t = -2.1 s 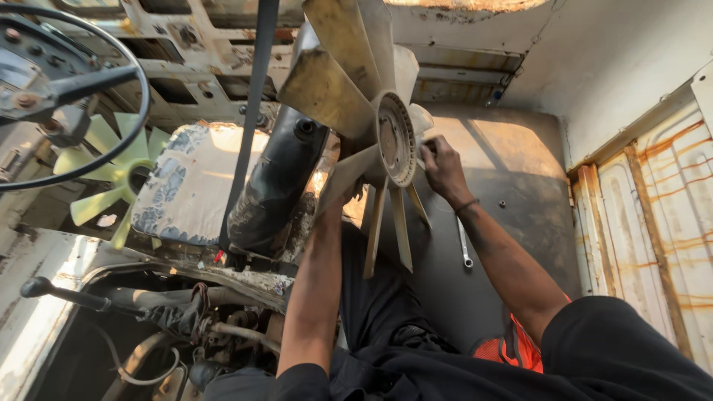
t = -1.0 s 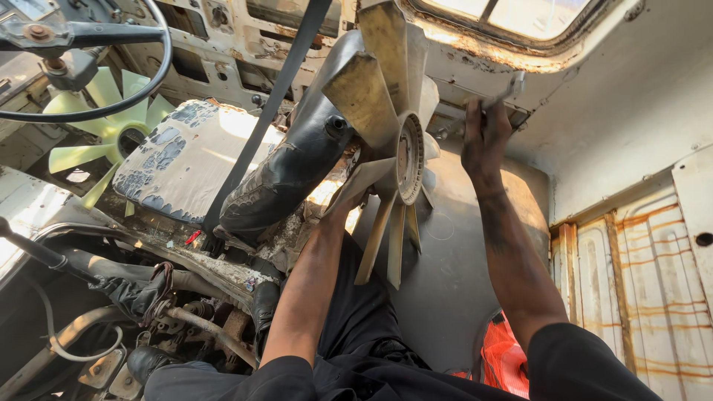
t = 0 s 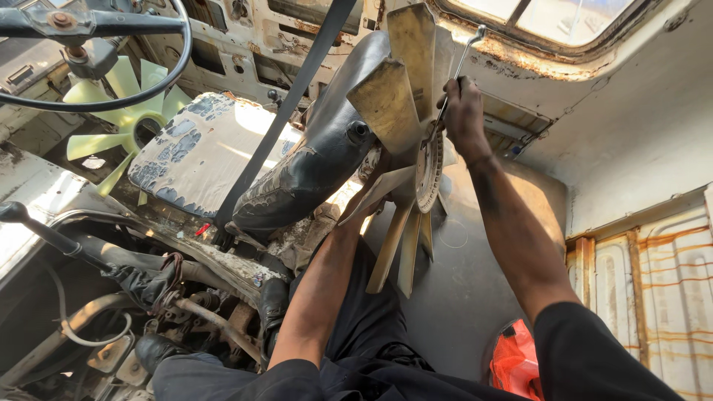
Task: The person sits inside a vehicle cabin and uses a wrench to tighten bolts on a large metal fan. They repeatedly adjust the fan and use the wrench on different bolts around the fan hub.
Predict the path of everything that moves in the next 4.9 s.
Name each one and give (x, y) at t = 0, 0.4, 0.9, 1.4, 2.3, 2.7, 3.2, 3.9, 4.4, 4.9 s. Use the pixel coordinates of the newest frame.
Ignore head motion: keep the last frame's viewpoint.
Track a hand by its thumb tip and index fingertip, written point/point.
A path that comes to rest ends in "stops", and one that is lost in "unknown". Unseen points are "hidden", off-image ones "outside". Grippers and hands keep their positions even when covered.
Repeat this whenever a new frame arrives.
large dirty beige fan: (423, 167) (422, 157) (418, 155) (417, 154) (414, 153) (413, 152) (415, 155) (416, 157) (418, 158) (420, 150)
silver ring wrench: (455, 85) (443, 189) (448, 142) (433, 147) (432, 134) (430, 134) (428, 127) (432, 131) (432, 129) (477, 103)
left hand: (391, 189)/(395, 191) (388, 191)/(393, 191) (392, 183)/(395, 183) (386, 154)/(389, 153) (381, 148)/(384, 144) (380, 152)/(382, 149) (381, 152)/(383, 148) (373, 153)/(374, 147) (370, 155)/(371, 148) (389, 181)/(390, 175)
right hand: (449, 82)/(444, 92) (435, 195)/(431, 184) (437, 138)/(441, 139) (421, 127)/(422, 142) (423, 130)/(427, 142) (424, 128)/(425, 137) (423, 133)/(426, 130) (427, 129)/(428, 141) (429, 132)/(432, 132) (488, 81)/(470, 87)

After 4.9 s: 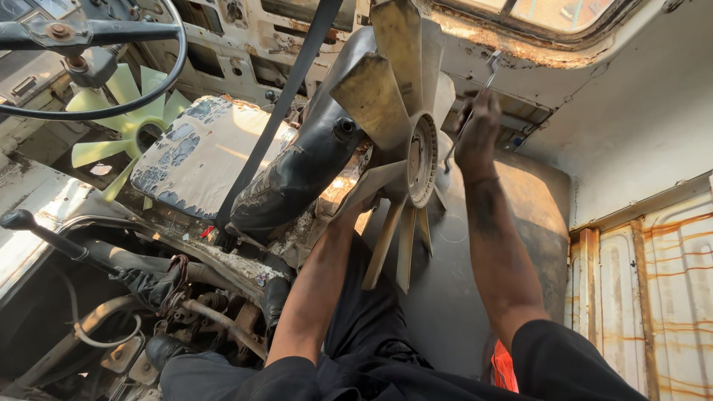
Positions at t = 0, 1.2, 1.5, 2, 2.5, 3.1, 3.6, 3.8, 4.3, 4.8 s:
large dirty beige fan: (418, 158) (420, 173) (418, 176) (423, 165) (422, 166) (424, 166) (424, 172) (421, 170) (422, 166) (416, 163)
silver ring wrench: (472, 111) (444, 93) (433, 83) (422, 186) (431, 198) (437, 182) (444, 99) (437, 155) (420, 196) (434, 171)
left hand: (388, 189)/(389, 182) (387, 183)/(387, 175) (384, 183)/(385, 174) (386, 185)/(385, 175) (392, 192)/(392, 182) (393, 184)/(392, 172) (395, 179)/(393, 166) (394, 183)/(392, 171) (392, 186)/(390, 174) (389, 167)/(386, 151)
right hand: (483, 90)/(466, 96) (461, 66)/(444, 79) (445, 64)/(434, 82) (412, 205)/(411, 191) (436, 250)/(440, 204) (452, 196)/(447, 196) (466, 37)/(469, 26) (429, 148)/(434, 140) (418, 224)/(422, 202) (453, 183)/(447, 181)

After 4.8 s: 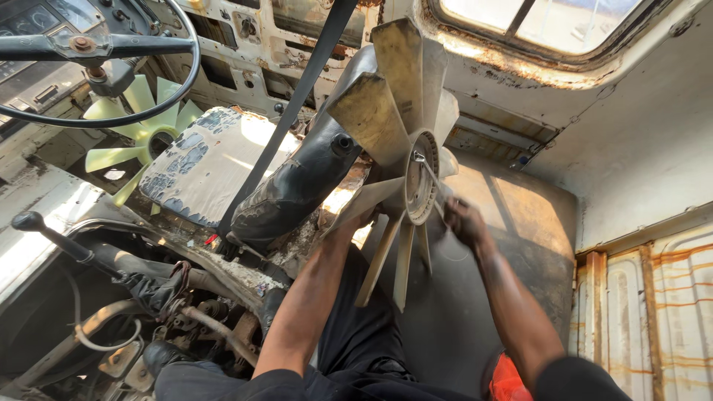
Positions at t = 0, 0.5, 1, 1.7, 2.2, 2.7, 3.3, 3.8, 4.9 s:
silver ring wrench: (438, 185) (423, 117) (443, 171) (422, 186) (414, 147) (456, 133) (442, 182) (456, 119) (491, 256)
left hand: (390, 178)/(388, 163) (393, 176)/(392, 160) (401, 169)/(399, 152) (395, 173)/(392, 156) (395, 172)/(392, 154) (397, 165)/(394, 145) (402, 171)/(400, 150) (404, 167)/(401, 146) (410, 168)/(406, 144)
right hand: (456, 197)/(450, 195) (427, 124)/(436, 113) (462, 182)/(457, 185) (445, 234)/(441, 226) (421, 161)/(424, 148) (476, 118)/(466, 138) (449, 231)/(448, 230) (465, 86)/(466, 93) (507, 250)/(500, 251)

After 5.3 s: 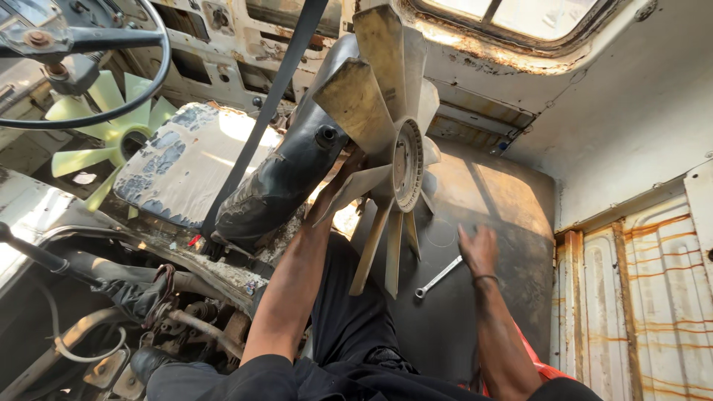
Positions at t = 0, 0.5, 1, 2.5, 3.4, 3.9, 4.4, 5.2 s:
large dirty beige fan: (404, 164) (403, 165) (403, 164) (491, 210) (470, 185) (451, 173) stops
left hand: (390, 164)/(385, 139) (383, 158)/(380, 132) (385, 151)/(381, 122) (468, 219)/(479, 186) (450, 196)/(461, 166) (433, 188)/(445, 159) (442, 181)/(454, 154) (437, 188)/(450, 155)
right hand: (459, 226)/(472, 230) (403, 138)/(409, 139) (401, 144)/(406, 141) (482, 198)/(481, 193) (463, 213)/(471, 199) (457, 196)/(462, 173) (471, 184)/(464, 170) (478, 166)/(465, 160)

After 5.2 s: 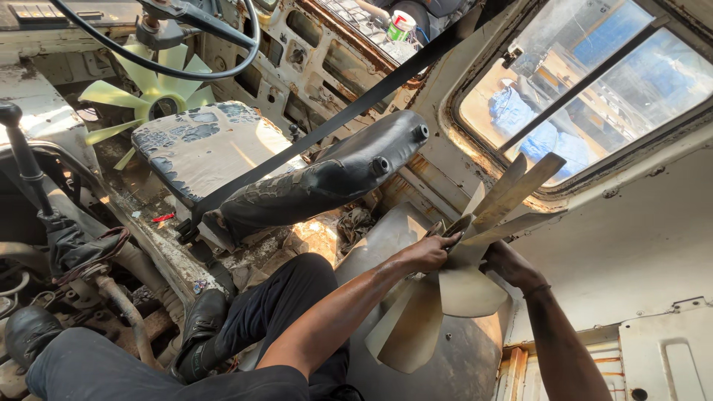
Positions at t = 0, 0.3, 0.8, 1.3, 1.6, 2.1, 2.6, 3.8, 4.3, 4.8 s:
right hand: (485, 250)/(472, 240) (484, 245)/(472, 239) (462, 262)/(466, 250) (482, 252)/(475, 236) (464, 263)/(468, 249) (483, 255)/(476, 237) (466, 263)/(466, 249) (461, 261)/(464, 248) (477, 252)/(470, 238) (456, 258)/(458, 244)

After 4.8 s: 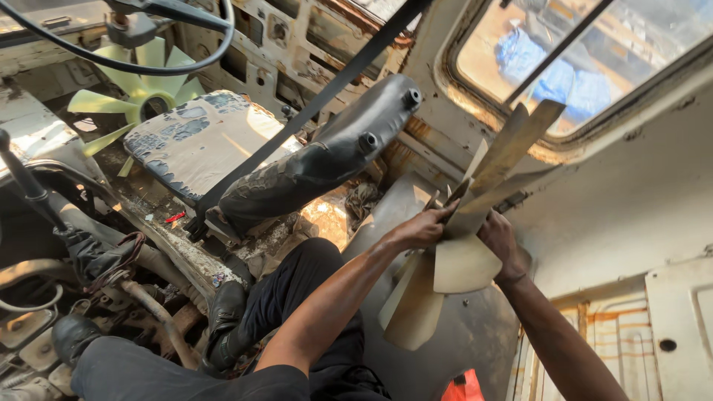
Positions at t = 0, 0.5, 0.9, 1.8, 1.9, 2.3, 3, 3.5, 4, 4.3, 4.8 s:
large dirty beige fan: (460, 217) (465, 218) (466, 217) (463, 218) (463, 218) (467, 219) (465, 222) (461, 218) (445, 237) (448, 243) (451, 221)
silver ring wrench: hidden hidden hidden hidden hidden hidden hidden hidden (425, 299) (418, 303) (482, 269)
left hand: (441, 225)/(461, 198) (448, 225)/(464, 200) (449, 227)/(464, 200) (449, 227)/(464, 201) (448, 227)/(464, 200) (447, 228)/(465, 201) (445, 228)/(464, 203) (436, 227)/(458, 200) (454, 221)/(461, 218) (457, 224)/(465, 218) (460, 214)/(464, 210)
right hand: (466, 230)/(467, 216) (477, 228)/(473, 214) (477, 225)/(473, 218) (478, 228)/(472, 214) (473, 232)/(471, 219) (476, 230)/(473, 215) (471, 235)/(470, 219) (465, 232)/(471, 214) (423, 313)/(427, 309) (404, 304)/(399, 316) (474, 274)/(469, 274)

